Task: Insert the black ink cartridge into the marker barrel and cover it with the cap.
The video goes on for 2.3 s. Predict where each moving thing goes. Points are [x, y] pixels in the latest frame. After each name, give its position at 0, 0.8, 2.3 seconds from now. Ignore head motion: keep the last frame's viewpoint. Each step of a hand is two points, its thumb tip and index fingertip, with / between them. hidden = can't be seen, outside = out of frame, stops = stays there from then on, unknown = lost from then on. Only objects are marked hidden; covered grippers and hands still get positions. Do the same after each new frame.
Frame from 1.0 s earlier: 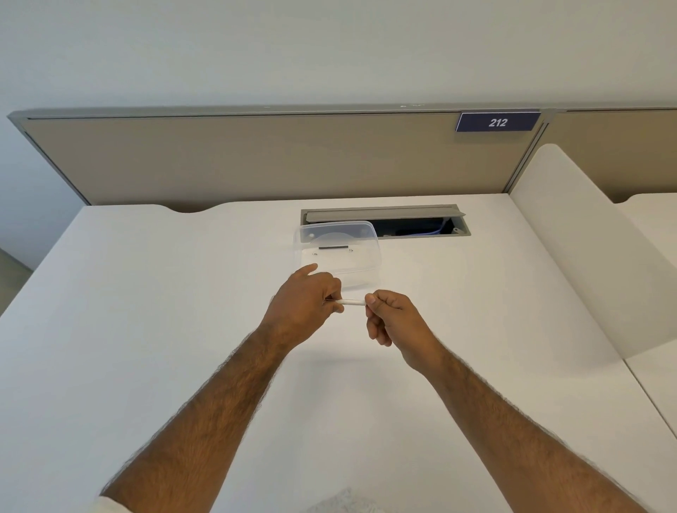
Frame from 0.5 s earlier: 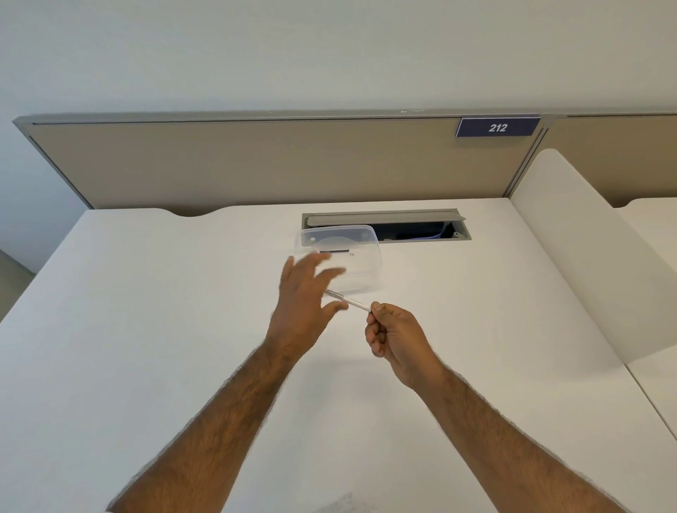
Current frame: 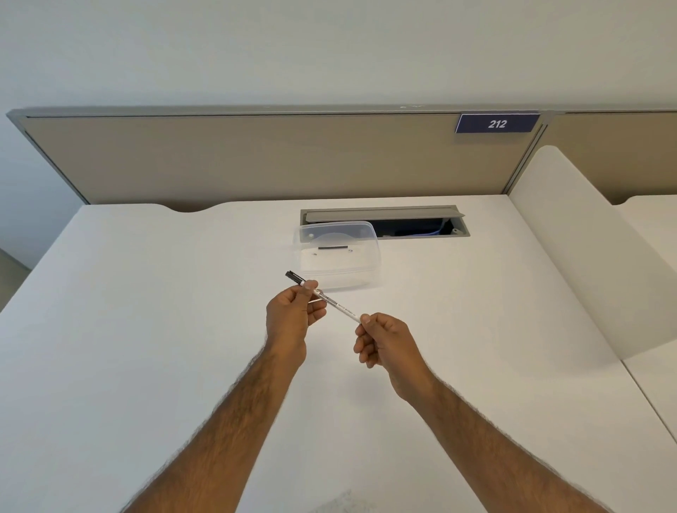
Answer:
white pen with black cap: [338, 307] [353, 344] [352, 336]
left hand: [310, 283]/[317, 287] [345, 329]/[346, 331] [341, 329]/[344, 332]
right hand: [363, 318]/[357, 337] [352, 337]/[351, 337] [353, 330]/[354, 331]

